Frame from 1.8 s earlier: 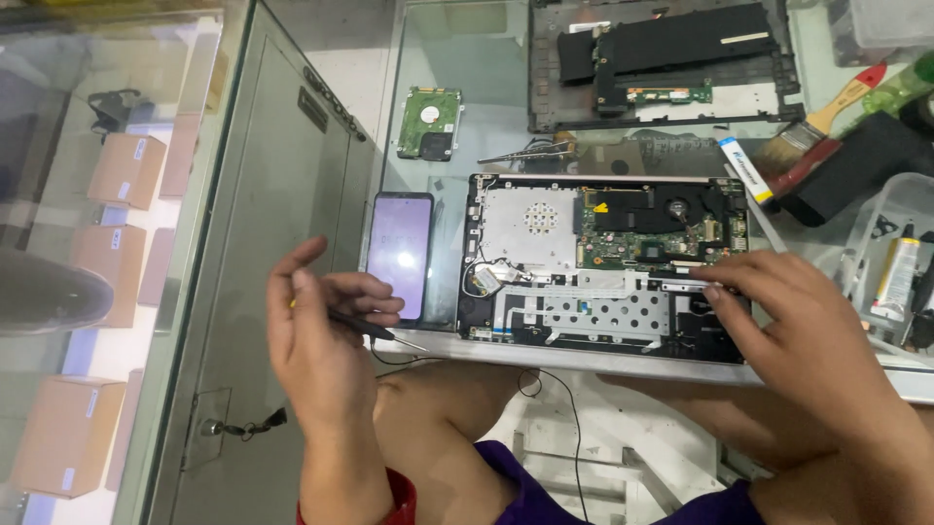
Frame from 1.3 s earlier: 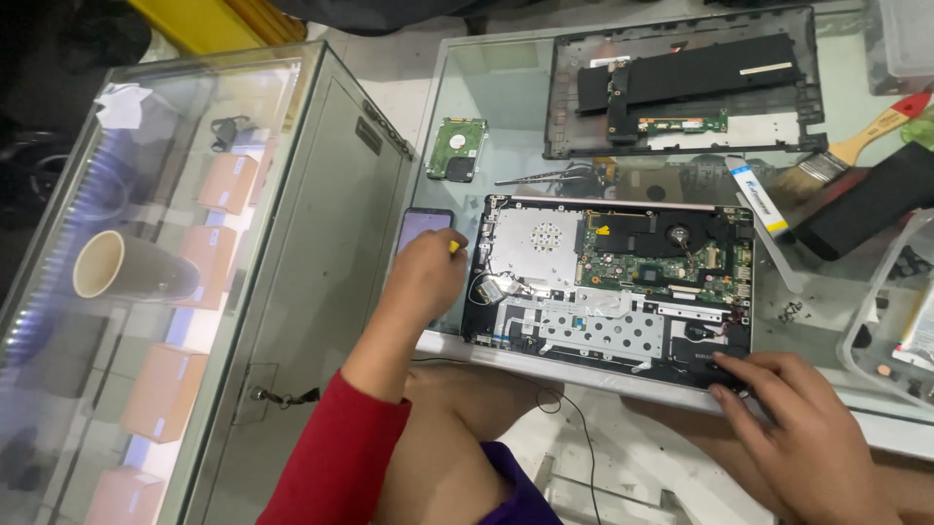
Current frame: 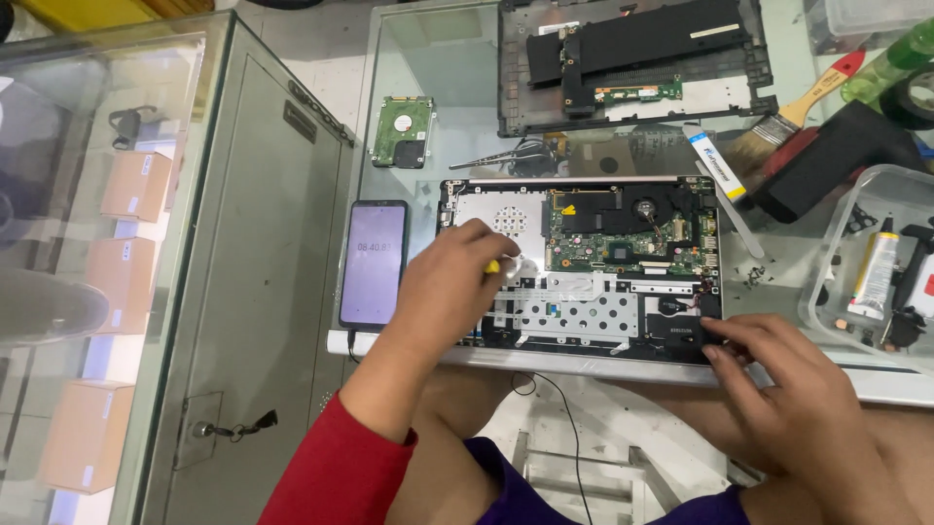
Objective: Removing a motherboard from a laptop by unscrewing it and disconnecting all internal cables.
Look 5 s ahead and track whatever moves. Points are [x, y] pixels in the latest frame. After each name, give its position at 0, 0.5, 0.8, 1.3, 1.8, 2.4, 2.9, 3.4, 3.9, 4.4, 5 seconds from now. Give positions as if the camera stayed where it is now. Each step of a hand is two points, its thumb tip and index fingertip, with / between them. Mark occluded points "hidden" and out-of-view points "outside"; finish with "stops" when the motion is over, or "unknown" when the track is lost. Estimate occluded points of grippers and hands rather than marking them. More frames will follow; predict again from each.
black screwdriver with yellow cap: [493, 267] [526, 276] [497, 254] [385, 245] [471, 240] hidden hidden [453, 204] [624, 214] [663, 229] hidden
left hand: [501, 267]/[512, 259] [495, 276]/[519, 269] [516, 250]/[519, 247] [407, 213]/[438, 224] [505, 229]/[508, 245] [491, 228]/[524, 242] [496, 216]/[527, 233] [459, 203]/[485, 233] [628, 218]/[626, 216] [664, 227]/[694, 184] [642, 230]/[675, 216]
right hand: [714, 355]/[708, 324] [719, 367]/[707, 333] [727, 372]/[712, 335] [720, 360]/[709, 329] [737, 322]/[728, 295] [677, 210]/[670, 189] [679, 201]/[676, 197] [709, 199]/[660, 186] [606, 258]/[622, 265] [648, 269]/[671, 274] [642, 268]/[652, 257]

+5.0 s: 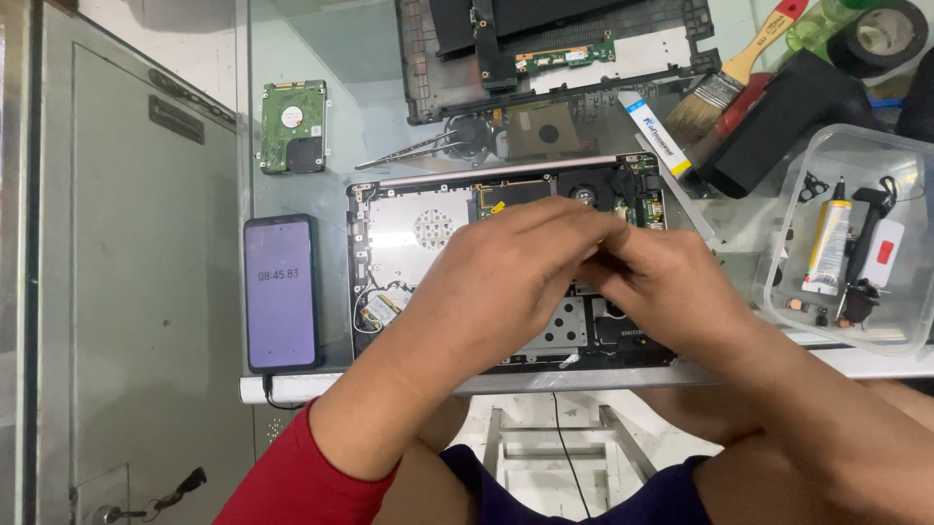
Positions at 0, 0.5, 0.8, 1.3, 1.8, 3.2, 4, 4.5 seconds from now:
left hand: [575, 249]/[612, 227] [558, 282]/[585, 271] [554, 299]/[572, 288] [558, 280]/[573, 266] [542, 282]/[554, 289] [586, 259]/[563, 254] [622, 253]/[574, 273] [643, 280]/[556, 280]
right hand: [586, 267]/[596, 253] [583, 278]/[593, 277] [599, 280]/[623, 295] [580, 283]/[584, 283] [719, 226]/[653, 196] [580, 280]/[568, 257] [594, 288]/[557, 245] [615, 273]/[612, 277]

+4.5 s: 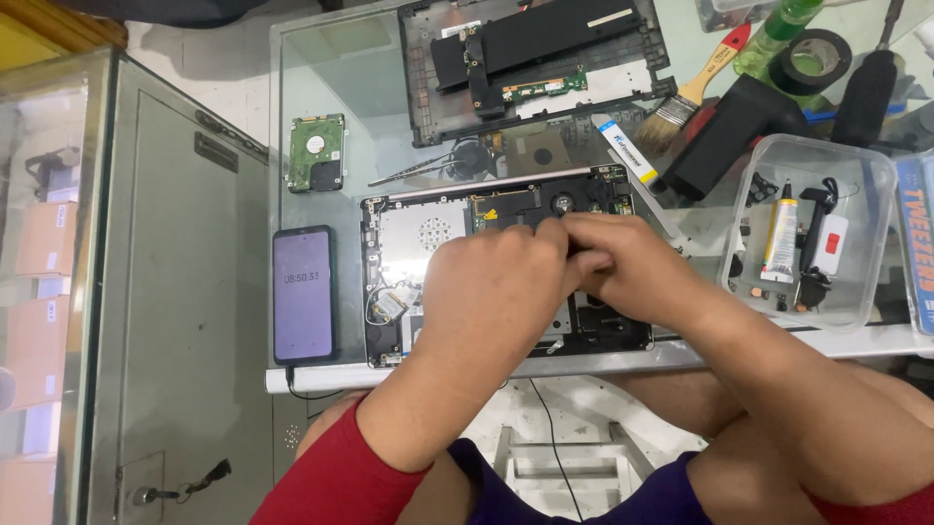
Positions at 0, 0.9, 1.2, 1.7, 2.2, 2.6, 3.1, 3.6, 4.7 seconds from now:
black screwdriver with yellow cap: hidden hidden [445, 239] [423, 217] [414, 206] [482, 183] [751, 188] [681, 273] [727, 319]
left hand: [603, 263]/[531, 264] [552, 261]/[533, 252] [476, 226]/[427, 247] [435, 218]/[422, 219] [414, 213]/[419, 208] [481, 197]/[480, 176] [406, 204]/[412, 171] [378, 240]/[380, 213] [416, 285]/[407, 248]
right hand: [588, 264]/[582, 265] [561, 274]/[562, 267] [548, 271]/[550, 266] [663, 253]/[683, 252] [666, 235]/[658, 233] [489, 214]/[518, 224] [718, 206]/[702, 183] [677, 293]/[657, 249] [713, 333]/[701, 285]

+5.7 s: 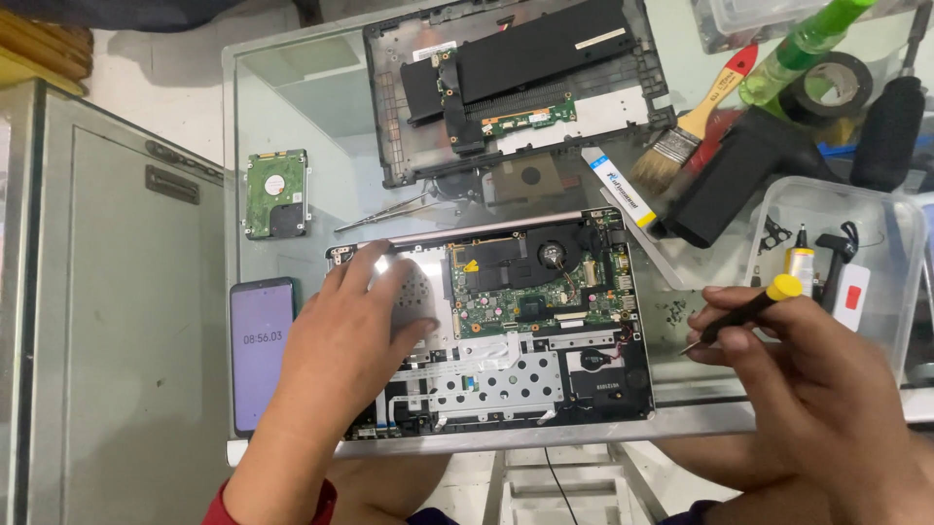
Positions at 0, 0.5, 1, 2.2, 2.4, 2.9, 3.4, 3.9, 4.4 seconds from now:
black screwdriver with yellow cap: [741, 312] [724, 316] [599, 225] [597, 212] [598, 212] [599, 211] [588, 195] [526, 189] [610, 186]
left hand: [427, 327]/[402, 271] [428, 317]/[404, 266] [433, 321]/[401, 270] [428, 324]/[402, 269] [428, 323]/[402, 269] [431, 319]/[400, 276] [395, 265]/[396, 238] [514, 203]/[522, 170] [592, 192]/[619, 170]
right hand: [737, 332]/[716, 308] [723, 342]/[699, 333] [605, 244]/[595, 211] [603, 225]/[601, 225] [605, 227]/[609, 234] [604, 226]/[609, 231] [591, 231]/[594, 198] [522, 219]/[527, 214] [587, 213]/[587, 176]

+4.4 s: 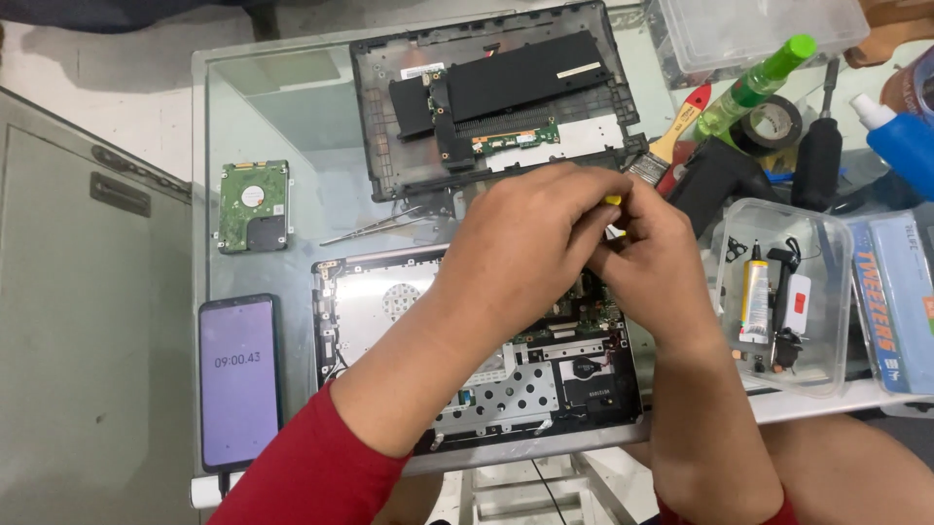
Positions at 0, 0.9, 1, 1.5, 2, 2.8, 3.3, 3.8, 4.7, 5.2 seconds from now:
black screwdriver with yellow cap: [613, 204] [505, 211] [516, 204] [498, 227] [527, 225] [525, 235] [520, 240] [502, 243] [486, 253] hidden
left hand: [606, 209]/[628, 189] [447, 273]/[466, 229] [417, 299]/[441, 283] [393, 325]/[421, 299] [425, 314]/[425, 293] [416, 326]/[425, 301] [415, 326]/[425, 303] [421, 324]/[424, 306] [420, 324]/[421, 313] [452, 288]/[456, 264]
right hand: [585, 229]/[585, 195] [489, 241]/[500, 228] [498, 235]/[521, 225] [494, 251]/[481, 231] [508, 261]/[528, 245] [508, 268]/[532, 255] [500, 272]/[523, 258] [486, 269]/[476, 253] [469, 277]/[461, 261] [464, 282]/[475, 281]

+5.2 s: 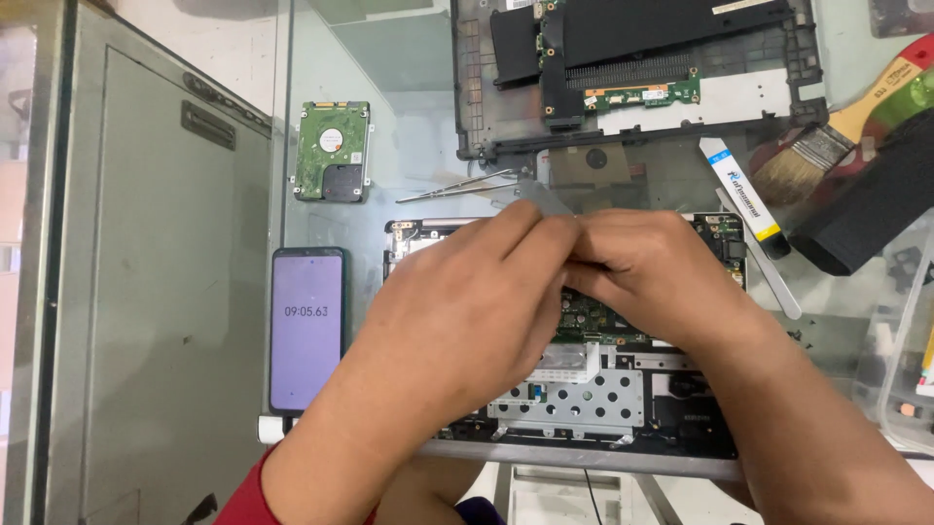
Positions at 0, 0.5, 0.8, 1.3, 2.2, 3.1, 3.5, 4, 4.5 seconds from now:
black screwdriver with yellow cap: hidden hidden hidden [636, 201] [632, 238] [641, 223] [646, 211] [676, 242] [647, 277]
left hand: [546, 282]/[554, 253] [499, 279]/[532, 264] [592, 233]/[527, 277] [546, 256]/[481, 259] [483, 268]/[433, 292] [486, 273]/[439, 290] [470, 287]/[441, 292] [472, 305]/[446, 275] [473, 310]/[444, 277]
right hand: [554, 268]/[567, 268] [546, 264]/[567, 278] [579, 284]/[582, 300] [600, 242]/[628, 212] [608, 279]/[607, 271] [613, 253]/[612, 245] [621, 245]/[629, 231] [649, 260]/[655, 241] [630, 303]/[622, 282]

